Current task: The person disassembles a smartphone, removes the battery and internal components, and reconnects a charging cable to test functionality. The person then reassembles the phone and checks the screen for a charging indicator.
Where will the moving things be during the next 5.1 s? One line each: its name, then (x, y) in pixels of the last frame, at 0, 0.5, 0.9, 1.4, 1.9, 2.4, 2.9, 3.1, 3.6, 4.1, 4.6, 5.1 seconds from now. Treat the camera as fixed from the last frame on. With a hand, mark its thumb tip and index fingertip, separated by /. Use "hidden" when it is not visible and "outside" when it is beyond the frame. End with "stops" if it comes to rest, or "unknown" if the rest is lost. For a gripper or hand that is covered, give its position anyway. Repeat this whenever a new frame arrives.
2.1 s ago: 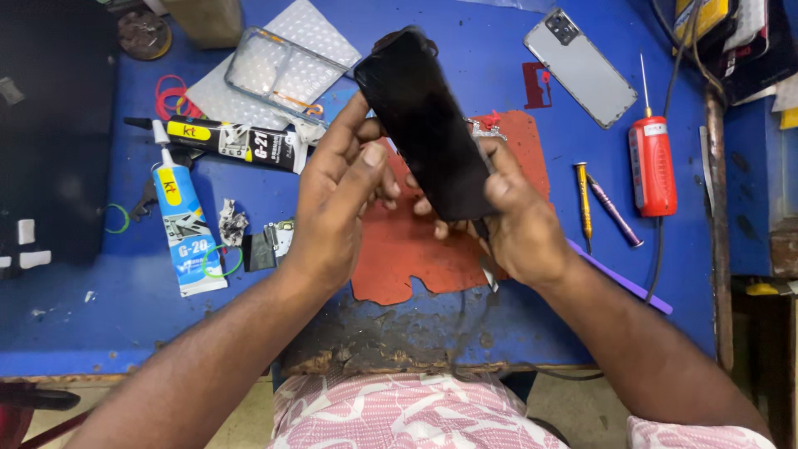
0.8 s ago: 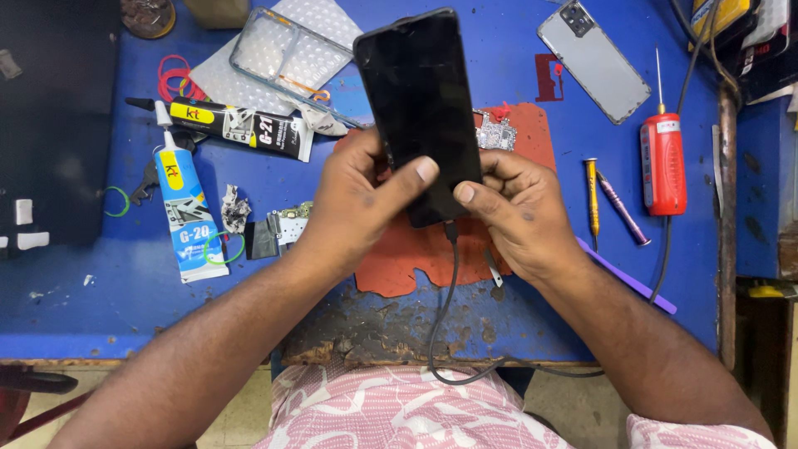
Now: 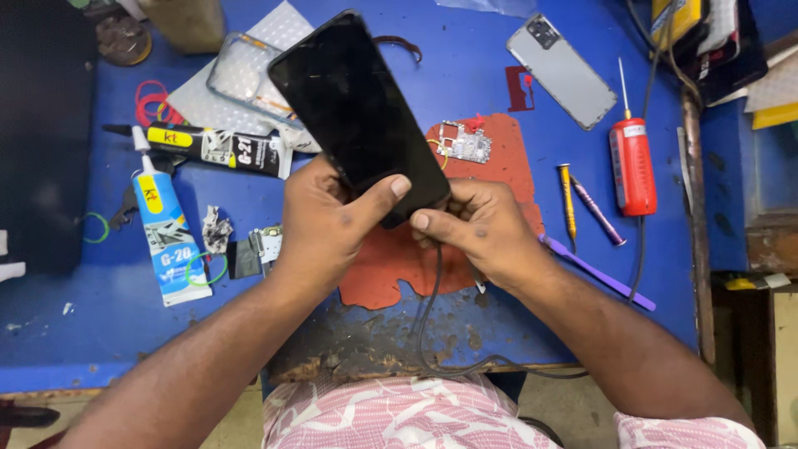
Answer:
black smartphone with open back: (359, 118) (352, 119) (304, 93) (349, 122) (345, 120) (350, 118) (347, 116) (336, 112) (333, 115) (338, 114) (348, 113) (374, 129)
black charging cable: (423, 319) (432, 317) (420, 309) (427, 314) (427, 313) (438, 311) (438, 309) (436, 306) (428, 308) (434, 307) (441, 305) (444, 320)
left hand: (400, 182)/(392, 166) (394, 176)/(392, 164) (343, 141)/(340, 114) (373, 156)/(373, 142) (385, 170)/(384, 157) (399, 181)/(392, 163) (396, 179)/(391, 162) (387, 170)/(381, 155) (380, 170)/(377, 156) (385, 173)/(383, 156) (392, 176)/(390, 159) (410, 193)/(409, 176)
right hand: (420, 219)/(415, 217) (423, 220)/(423, 226) (427, 215)/(405, 204) (417, 235)/(425, 209) (418, 229)/(430, 213) (420, 226)/(443, 223) (418, 232)/(443, 214) (430, 220)/(452, 204) (435, 204)/(431, 208) (417, 226)/(413, 229) (426, 225)/(420, 216) (439, 202)/(426, 185)

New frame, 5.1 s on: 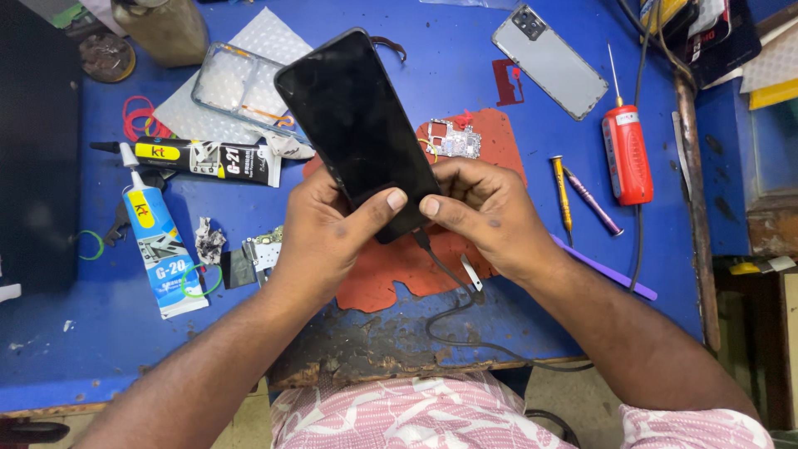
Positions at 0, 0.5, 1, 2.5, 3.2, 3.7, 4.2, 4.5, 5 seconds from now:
black smartphone with open back: (359, 135) (376, 144) (391, 134) (381, 141) (381, 143) (405, 127) (352, 161) (352, 166) (352, 168)
left hand: (398, 197)/(397, 180) (407, 204)/(405, 181) (348, 155)/(381, 147) (375, 178)/(371, 152) (374, 178)/(370, 150) (387, 188)/(375, 126) (390, 194)/(391, 128) (383, 190)/(393, 134) (383, 191)/(393, 135)
right hand: (428, 204)/(414, 187) (428, 203)/(414, 189) (436, 195)/(432, 181) (428, 203)/(426, 188) (429, 204)/(424, 186) (436, 201)/(451, 179) (389, 271)/(390, 216) (408, 246)/(405, 226) (414, 236)/(408, 217)

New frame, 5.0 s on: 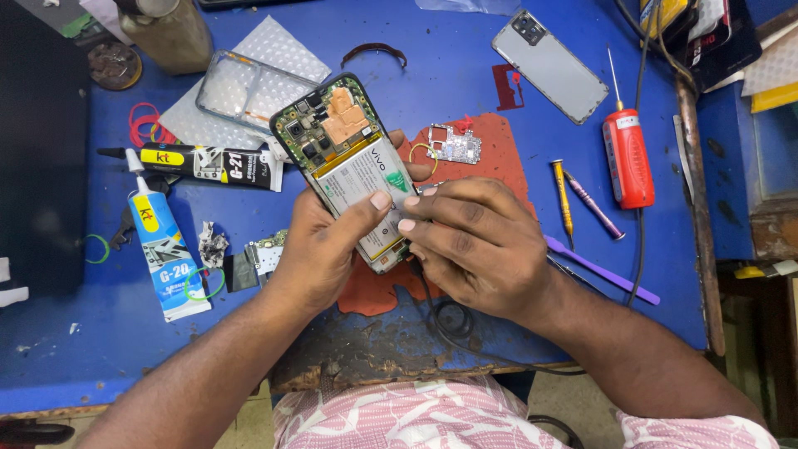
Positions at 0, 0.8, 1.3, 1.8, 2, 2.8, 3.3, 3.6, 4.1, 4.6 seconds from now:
black smartphone with open back: (352, 172) (379, 197) (388, 208) (387, 205) (385, 203) (403, 120) (353, 179) (393, 216) (407, 227) (408, 228)
left hand: (382, 195)/(393, 139) (401, 227)/(416, 215) (404, 230)/(417, 215) (406, 227)/(421, 222) (402, 219)/(418, 202) (375, 195)/(343, 105) (382, 205)/(407, 172) (407, 234)/(424, 232) (416, 242)/(431, 244) (419, 247)/(429, 243)
right hand: (414, 241)/(407, 222) (425, 223)/(422, 173) (425, 230)/(403, 170) (429, 229)/(400, 164) (420, 221)/(403, 157) (479, 169)/(426, 137) (386, 287)/(392, 204) (445, 206)/(440, 195) (446, 205)/(438, 192) (445, 207)/(433, 191)

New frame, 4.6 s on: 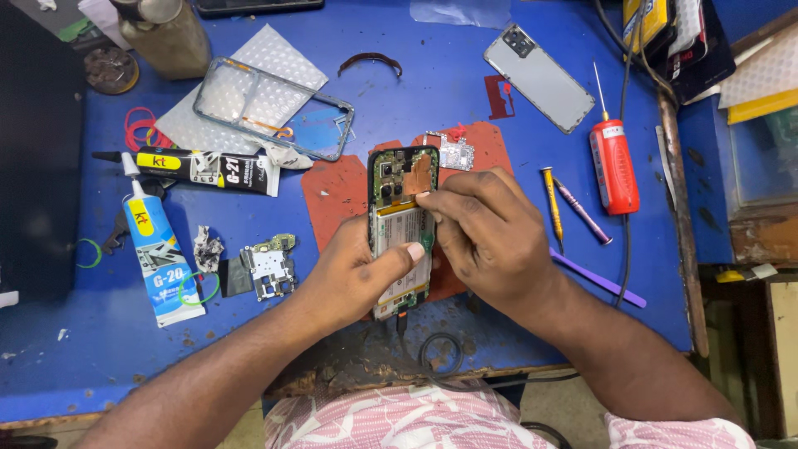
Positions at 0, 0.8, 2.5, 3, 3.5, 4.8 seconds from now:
right hand: (440, 209)/(429, 193) (455, 208)/(446, 203) (508, 265)/(528, 241) (513, 274)/(538, 249) (497, 269)/(525, 243) (421, 258)/(416, 225)

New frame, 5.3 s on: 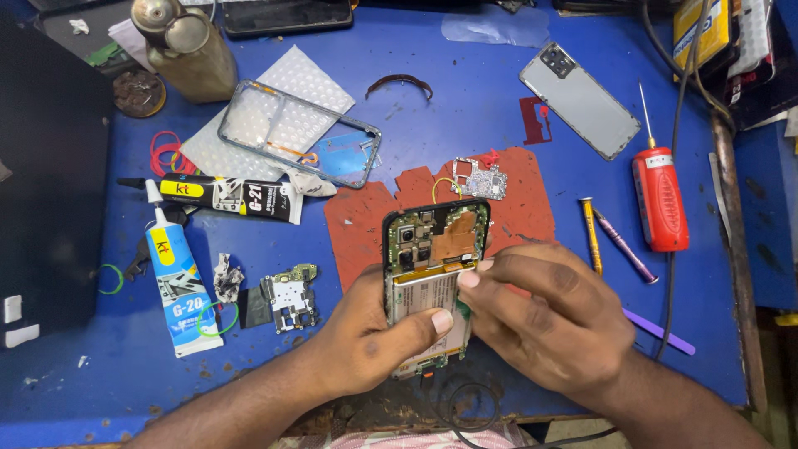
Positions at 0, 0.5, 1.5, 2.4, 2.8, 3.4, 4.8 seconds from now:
black smartphone with open back: (431, 284) (441, 287) (429, 286) (429, 285) (425, 286) (418, 272) (455, 312)
left hand: (440, 319)/(464, 290) (448, 323)/(450, 322) (440, 313)/(447, 298) (439, 304)/(445, 291) (436, 309)/(447, 295) (432, 294)/(450, 277) (479, 338)/(452, 228)
right hand: (463, 291)/(470, 275) (458, 274)/(477, 259) (464, 278)/(458, 245) (455, 269)/(451, 242) (453, 274)/(445, 247) (477, 252)/(455, 229) (471, 299)/(483, 276)

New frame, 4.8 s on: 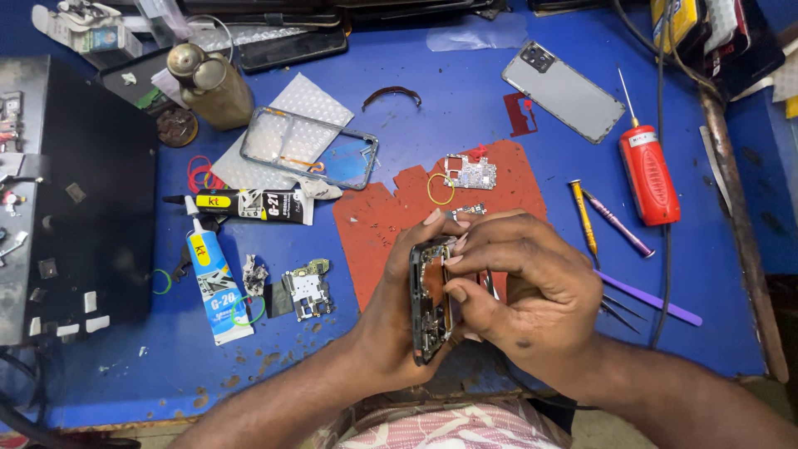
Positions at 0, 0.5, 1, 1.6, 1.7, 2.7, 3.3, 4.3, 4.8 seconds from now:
black smartphone with open back: (444, 297) (433, 294) (434, 290) (427, 258) (423, 261) (439, 269) (430, 253) (405, 202) (397, 210)
left hand: (475, 325)/(427, 218) (473, 327)/(422, 220) (465, 321)/(428, 208) (470, 322)/(419, 193) (466, 327)/(420, 197) (446, 320)/(459, 257) (429, 295)/(452, 251) (375, 221)/(374, 171) (369, 209)/(368, 182)
right hand: (456, 284)/(463, 261) (447, 285)/(454, 263) (443, 284)/(448, 260) (452, 284)/(431, 235) (458, 278)/(427, 233) (459, 279)/(437, 239) (466, 254)/(429, 213) (474, 238)/(427, 208) (464, 246)/(422, 217)

